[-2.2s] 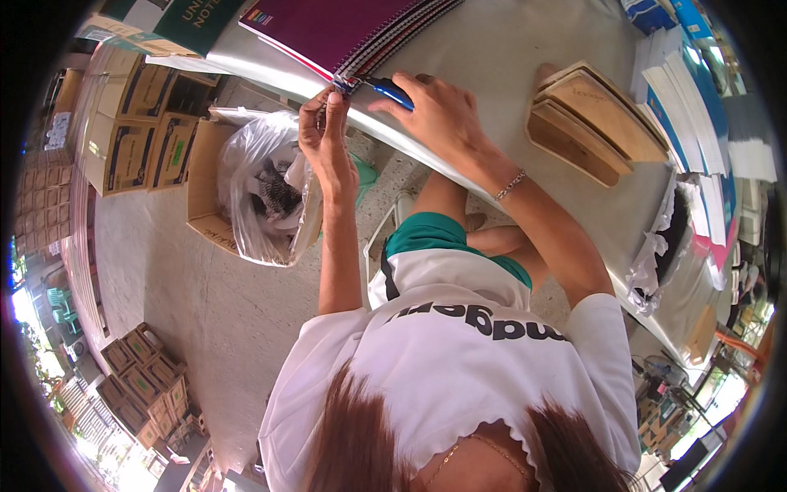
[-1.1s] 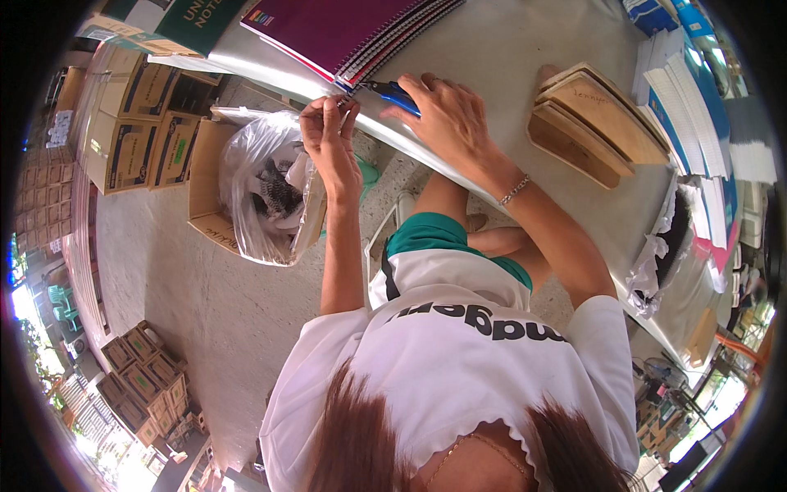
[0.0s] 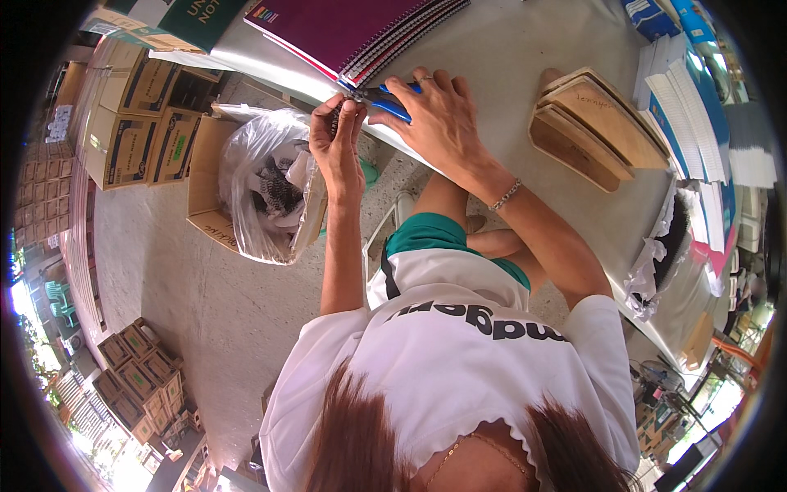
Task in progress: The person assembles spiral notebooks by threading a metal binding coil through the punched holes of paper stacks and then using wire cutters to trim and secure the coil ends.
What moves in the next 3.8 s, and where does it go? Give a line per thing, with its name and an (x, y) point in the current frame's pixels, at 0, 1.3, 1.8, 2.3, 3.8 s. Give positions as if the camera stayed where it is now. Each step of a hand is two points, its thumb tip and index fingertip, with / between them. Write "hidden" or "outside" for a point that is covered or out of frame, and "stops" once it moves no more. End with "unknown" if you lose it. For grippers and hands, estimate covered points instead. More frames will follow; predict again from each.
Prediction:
right hand: (379, 118)/(394, 84) (386, 116)/(400, 71) (374, 115)/(390, 78) (382, 122)/(405, 88) (378, 121)/(398, 108)

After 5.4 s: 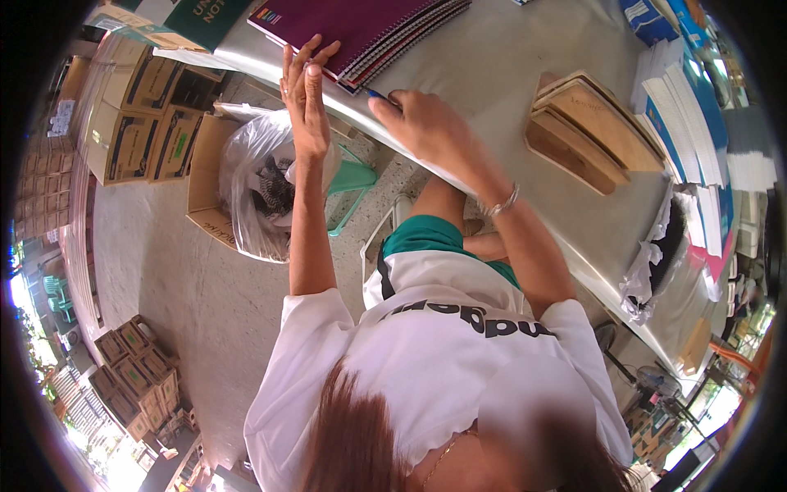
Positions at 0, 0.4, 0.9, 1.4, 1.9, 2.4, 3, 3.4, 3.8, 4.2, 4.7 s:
blue-handled wire cutters: (382, 98) (382, 108) (379, 98) (508, 87) (534, 82) (534, 82) (534, 82) (534, 82) (534, 82) (534, 82) (525, 77)
bundle of purple spiral notebooks: (353, 28) (353, 28) (353, 28) (353, 28) (356, 1) (353, 2) (369, 10) (382, 26) (372, 28) (399, 14) (383, 11)
left hand: (313, 65)/(335, 47) (314, 66)/(336, 48) (314, 64)/(331, 44) (364, 89)/(340, 55) (361, 88)/(339, 63) (367, 91)/(337, 60) (271, 23)/(281, 27) outside outside (475, 98)/(490, 81) (395, 79)/(424, 59)
right hand: (378, 119)/(397, 111) (385, 125)/(400, 97) (372, 106)/(400, 124) (500, 96)/(521, 79) (461, 11)/outside outside (463, 50)/(452, 56) (361, 141)/(396, 101) (277, 163)/(300, 105) (392, 203)/(380, 206) (510, 91)/(550, 69)

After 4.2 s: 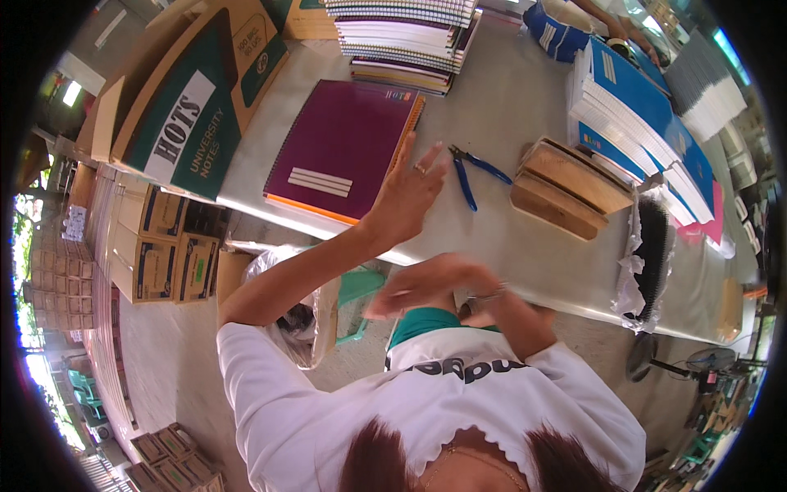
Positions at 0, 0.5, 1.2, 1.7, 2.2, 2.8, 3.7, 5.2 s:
blue-handled wire cutters: (470, 169) (463, 166) (390, 216) (373, 227) (361, 229) (359, 225) (373, 219) (371, 229)
left hand: (426, 202)/(435, 182) (360, 205)/(379, 179) (292, 248)/(291, 231) (331, 237)/(322, 226) (330, 238)/(323, 227) (330, 234)/(324, 222) (339, 237)/(327, 231) (341, 239)/(331, 234)
right hand: (378, 310)/(374, 312) (454, 183)/(482, 146) (392, 229)/(401, 199) (371, 238)/(375, 208) (362, 237)/(362, 208) (355, 230)/(363, 202) (370, 231)/(375, 201) (369, 238)/(369, 209)

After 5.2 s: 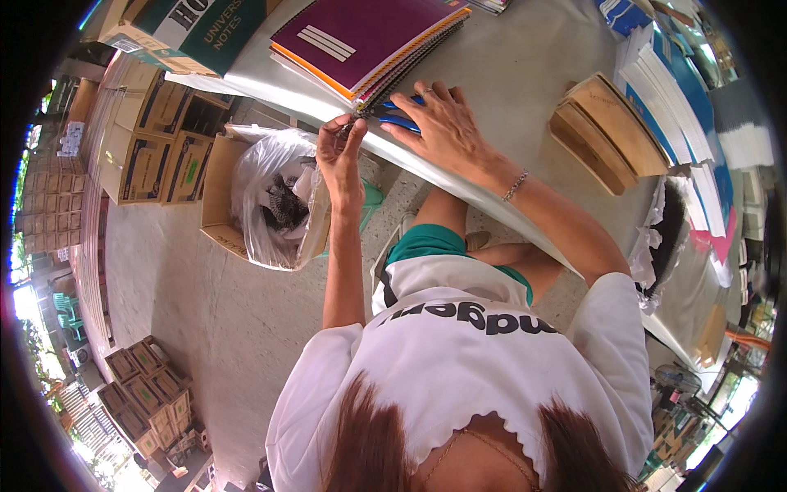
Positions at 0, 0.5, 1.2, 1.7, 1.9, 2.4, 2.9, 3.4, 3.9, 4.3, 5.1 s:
blue-handled wire cutters: (397, 114) (408, 111) (398, 115) (410, 115) (405, 113) (396, 116) (433, 113) (470, 113) (391, 116) (388, 132) (390, 117)
black coil offcuts: (344, 130) (355, 132) (347, 133) (355, 138) (349, 140) (348, 139) (347, 157) hidden hidden hidden hidden
left hand: (359, 124)/(348, 118) (347, 126)/(340, 119) (364, 125)/(355, 119) (344, 130)/(344, 124) (365, 128)/(353, 119) (366, 126)/(357, 122) (360, 142)/(353, 135) (269, 155)/(243, 144) (327, 117)/(346, 75) (326, 122)/(345, 77) (327, 125)/(347, 77)
right hand: (391, 127)/(398, 98) (404, 123)/(418, 102) (396, 128)/(403, 105) (407, 128)/(416, 99) (402, 127)/(410, 98) (395, 127)/(408, 111) (431, 124)/(441, 102) (464, 126)/(477, 98) (386, 134)/(400, 98) (371, 131)/(381, 149) (385, 132)/(398, 135)

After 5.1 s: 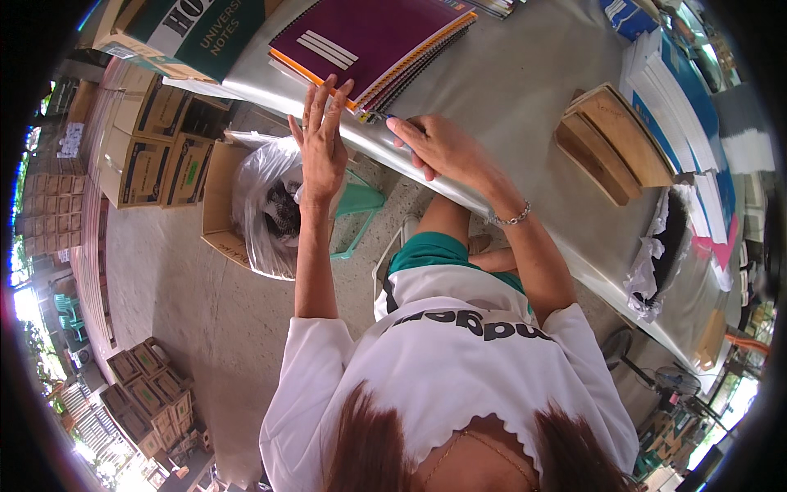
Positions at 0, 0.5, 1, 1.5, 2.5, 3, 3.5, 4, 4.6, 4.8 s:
blue-handled wire cutters: (396, 125) (398, 135) (397, 134) (403, 136) (406, 133) (458, 114) (564, 92) stops
bundle of purple spiral notebooks: (369, 42) (369, 42) (369, 42) (369, 42) (369, 42) (369, 42) (376, 38) (414, 146) (434, 52) (423, 58)
left hand: (331, 132)/(351, 83) (331, 130)/(352, 83) (346, 125)/(352, 82) (359, 122)/(353, 83) (356, 119)/(349, 81) (320, 97)/(323, 58) (309, 12)/(313, 19) (322, 172)/(335, 156) (363, 106)/(336, 71) (358, 79)/(341, 47)
right hand: (390, 141)/(403, 143) (397, 149)/(409, 118) (390, 142)/(410, 135) (401, 145)/(416, 120) (399, 138)/(411, 117) (443, 118)/(464, 112) (401, 56)/(421, 58) (473, 186)/(486, 151) (496, 147)/(538, 78) (474, 118)/(521, 57)

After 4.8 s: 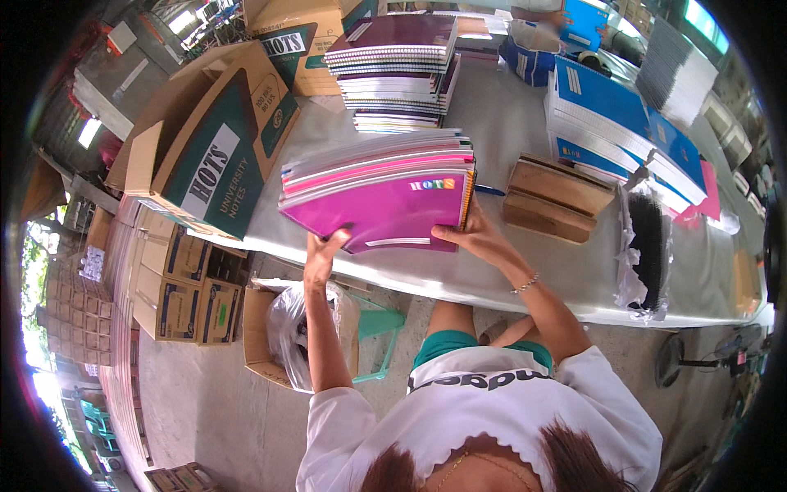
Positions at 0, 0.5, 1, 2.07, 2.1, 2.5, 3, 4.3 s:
blue-handled wire cutters: (487, 191) (487, 191) (487, 191) (487, 191) (487, 191) (487, 191) (478, 157) (487, 158)
bundle of purple spiral notebooks: (381, 200) (375, 195) (384, 118) (389, 19) stops
blue-covered unbound paper stack: (600, 102) (600, 102) (600, 102) (600, 102) (600, 102) (611, 109) (609, 103) (616, 185)
left hand: (342, 229)/(325, 204) (353, 233)/(347, 213) (358, 178)/(343, 163) (316, 28)/(312, 31) (309, 30)/(301, 32) (446, 202)/(447, 165) (470, 182)/(474, 164) (458, 190)/(446, 166)
right hand: (428, 234)/(449, 170) (430, 241)/(443, 173) (441, 164)/(453, 125) (465, 25)/(473, 20) (475, 27)/(478, 20) (642, 112)/(649, 125) (644, 122)/(656, 123) (654, 215)/(663, 216)

